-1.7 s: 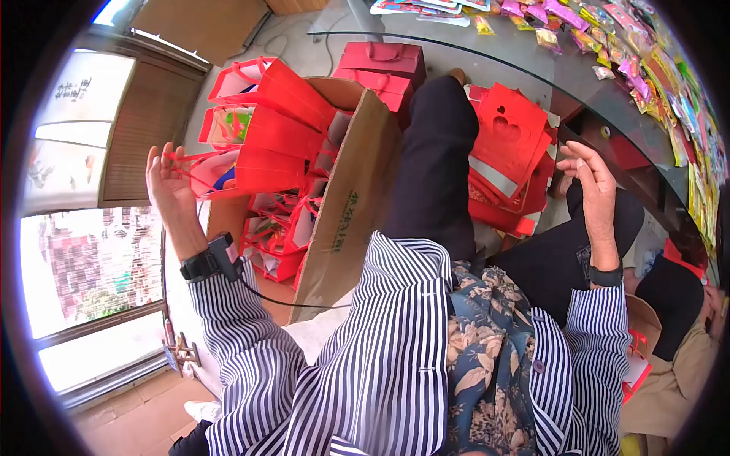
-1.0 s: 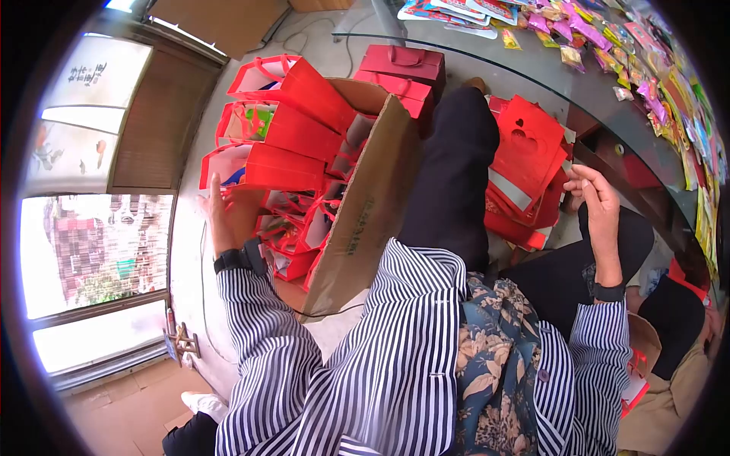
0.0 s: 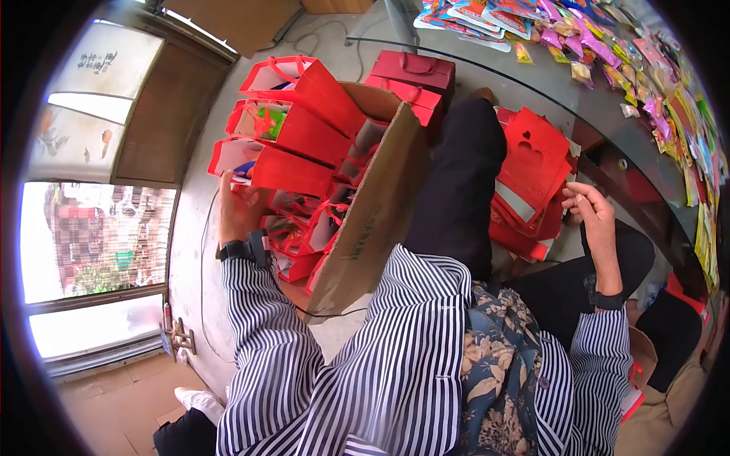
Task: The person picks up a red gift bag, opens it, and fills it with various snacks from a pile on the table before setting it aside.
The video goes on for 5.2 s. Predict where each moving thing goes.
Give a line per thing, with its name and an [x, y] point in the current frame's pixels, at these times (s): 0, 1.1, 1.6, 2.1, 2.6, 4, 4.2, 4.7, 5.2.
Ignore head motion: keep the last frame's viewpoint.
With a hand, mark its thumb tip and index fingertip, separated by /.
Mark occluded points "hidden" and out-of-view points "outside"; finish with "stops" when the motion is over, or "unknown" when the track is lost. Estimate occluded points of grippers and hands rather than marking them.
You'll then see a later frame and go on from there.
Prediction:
red gift bag filled with snacks: [271, 168] [293, 179] [273, 172] [273, 165] [271, 173] [279, 169] stops
left hand: [228, 170]/[239, 170] [229, 138]/[219, 128] [211, 184]/[238, 172] [242, 161]/[255, 154] [221, 180]/[235, 174] [463, 125]/[465, 106] [552, 146]/[547, 140] [515, 165]/[498, 151] [508, 158]/[504, 156]
right hand: [580, 195]/[569, 184] [591, 163]/[584, 153] [578, 171]/[570, 163] [569, 177]/[562, 169] [570, 176]/[563, 168] [601, 161]/[599, 158] [580, 173]/[577, 171] [551, 188]/[549, 185] [557, 190]/[558, 191]

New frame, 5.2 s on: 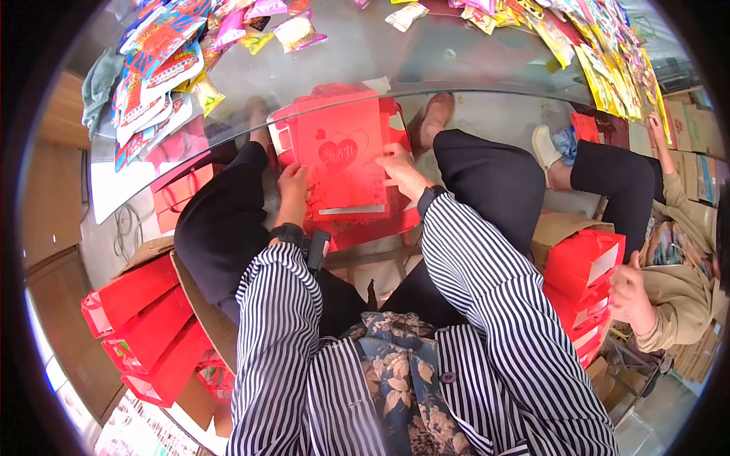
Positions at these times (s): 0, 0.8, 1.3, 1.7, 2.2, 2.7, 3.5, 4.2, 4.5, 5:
red gift bag with heart design: [341, 154] [368, 207] [375, 219] [378, 226] [376, 227] [420, 200] [405, 251] [450, 244] [440, 243] [426, 221]
left hand: [306, 166]/[304, 164] [293, 160]/[319, 164] [382, 214]/[320, 165] [339, 223]/[341, 200] [358, 217]/[358, 214] [412, 307]/[409, 289] [234, 217]/[278, 181] [338, 222]/[358, 192] [326, 222]/[343, 193] [312, 207]/[344, 192]
right hand: [378, 157]/[380, 152] [394, 207]/[381, 191] [380, 197]/[393, 197] [405, 202]/[415, 204] [383, 235]/[370, 224] [389, 233]/[381, 223] [434, 249]/[423, 224] [467, 242]/[457, 209] [468, 232]/[458, 198] [515, 249]/[503, 207]

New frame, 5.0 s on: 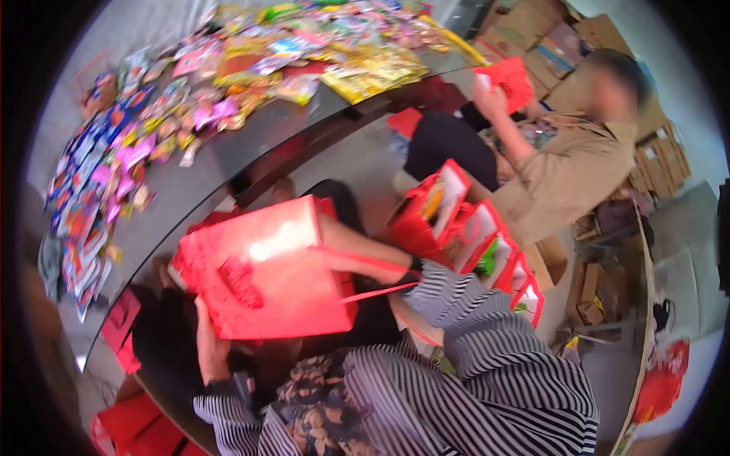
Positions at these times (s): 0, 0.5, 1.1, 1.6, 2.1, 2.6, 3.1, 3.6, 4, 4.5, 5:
red gift bag with heart design: [268, 270] [241, 256] [241, 261] [241, 273] [215, 293] [232, 288] [235, 288] [242, 288] [221, 269] [210, 262] [210, 262]
left hand: [196, 298]/[215, 283] [182, 300]/[199, 284] [182, 302]/[197, 290] [235, 302]/[233, 290] [299, 301]/[295, 291] [219, 288]/[190, 266] [208, 312]/[196, 281] [210, 303]/[204, 282] [196, 292]/[191, 273] [192, 286]/[186, 275] [195, 279]/[179, 262]
right hand: [289, 238]/[276, 222] [268, 227]/[255, 226] [265, 194]/[244, 209] [225, 232]/[236, 237] [209, 249]/[222, 257] [223, 250]/[222, 261] [231, 257]/[221, 246] [223, 288]/[224, 290] [239, 220]/[234, 218] [250, 212]/[243, 215] [237, 224]/[230, 226]

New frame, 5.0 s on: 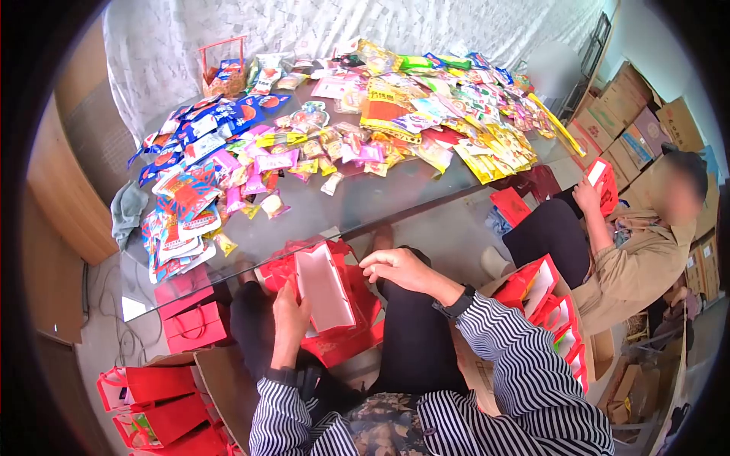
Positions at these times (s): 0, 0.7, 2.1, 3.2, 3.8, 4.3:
red gift bag with heart design: [324, 287] [316, 291] [321, 292] [339, 283] [333, 282] [318, 282]
left hand: [304, 298]/[290, 276] [308, 298]/[294, 282] [305, 299]/[288, 275] [317, 290]/[301, 272] [316, 292]/[309, 284] [312, 301]/[304, 288]
right hand: [373, 267]/[362, 265] [430, 150]/[422, 144] [337, 268]/[327, 265] [413, 249]/[413, 245] [421, 171]/[416, 164] [367, 107]/[364, 103]

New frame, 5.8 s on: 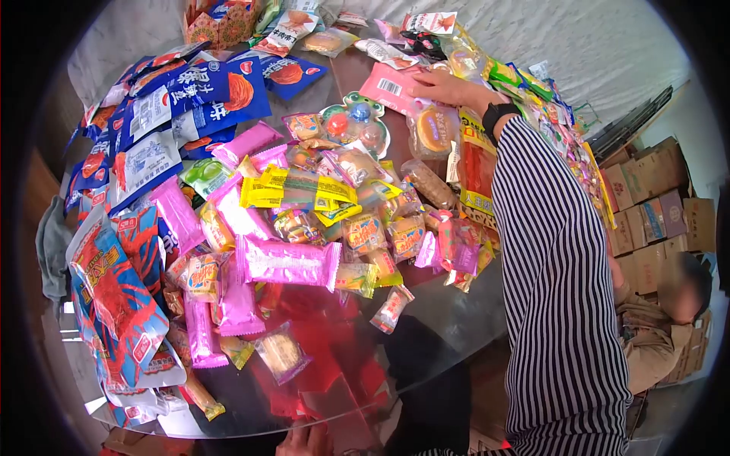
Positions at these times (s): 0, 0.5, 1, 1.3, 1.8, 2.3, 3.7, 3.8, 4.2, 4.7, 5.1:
red gift bag with heart design: [333, 405] [351, 438] [337, 413] [335, 412] [343, 421] [337, 415] [378, 434] [378, 434] [380, 425] [366, 406] hidden
pink snack packet: [395, 89] [374, 108] stops
pink snack packet: hidden [411, 77] [405, 75] [406, 70] hidden hidden [413, 147] stops
white snack packet with red food pictures: [386, 52] [386, 52] [381, 56] [382, 52] [377, 59] [387, 58] [397, 221] stops
left hand: [328, 439]/[326, 427] [337, 454]/[337, 444] [329, 441]/[327, 429] [325, 442]/[324, 429] [327, 451]/[331, 434] [326, 443]/[327, 429] [362, 446]/[361, 439] [361, 445]/[360, 438] [361, 438]/[362, 429] [353, 429]/[353, 415] [351, 429]/[351, 417]
right hand: [408, 92]/[408, 85] [427, 91]/[426, 90] [418, 89]/[402, 57] [414, 74]/[401, 60] [409, 87]/[399, 59] [407, 73]/[403, 69] [523, 253]/[519, 242] [540, 231]/[535, 223] [512, 123]/[511, 99] [480, 108]/[474, 84] [481, 88]/[490, 82]

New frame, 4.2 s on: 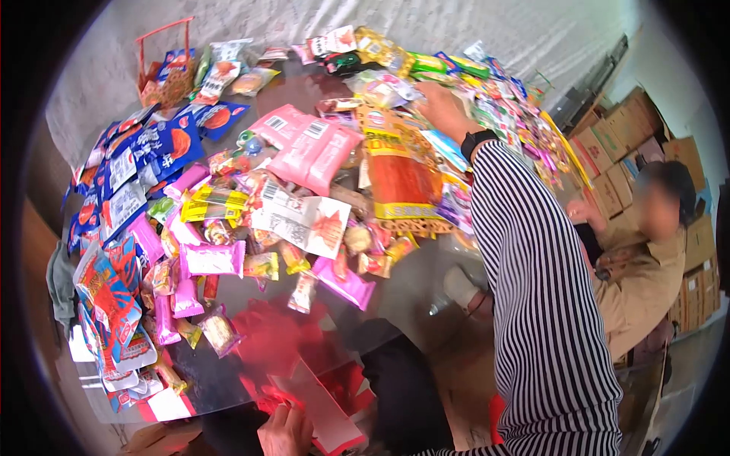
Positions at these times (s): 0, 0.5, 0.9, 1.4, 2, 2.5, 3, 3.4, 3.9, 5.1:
red gift bag with heart design: [319, 405] [311, 390] hidden hidden hidden hidden [316, 406] [317, 418] [321, 430] [348, 453]
clear and green snack packet: hidden hidden hidden [379, 79] [375, 77] [380, 78] [388, 44] [391, 158] hidden [466, 269]
left hand: [303, 417]/[301, 407] [300, 411]/[298, 397] [300, 411]/[297, 400] [303, 415]/[300, 403] [302, 413]/[300, 402] [298, 424]/[298, 403] [302, 421]/[301, 409] [308, 429]/[304, 418] [311, 444]/[299, 428] outside
right hand: [421, 107]/[416, 85] [398, 102]/[387, 82] [395, 83]/[405, 76] [371, 94]/[390, 77] [364, 80]/[380, 81] [376, 84]/[385, 72] [393, 47]/[397, 26] [419, 193]/[416, 152] [420, 372]/[412, 360] outside/[383, 453]

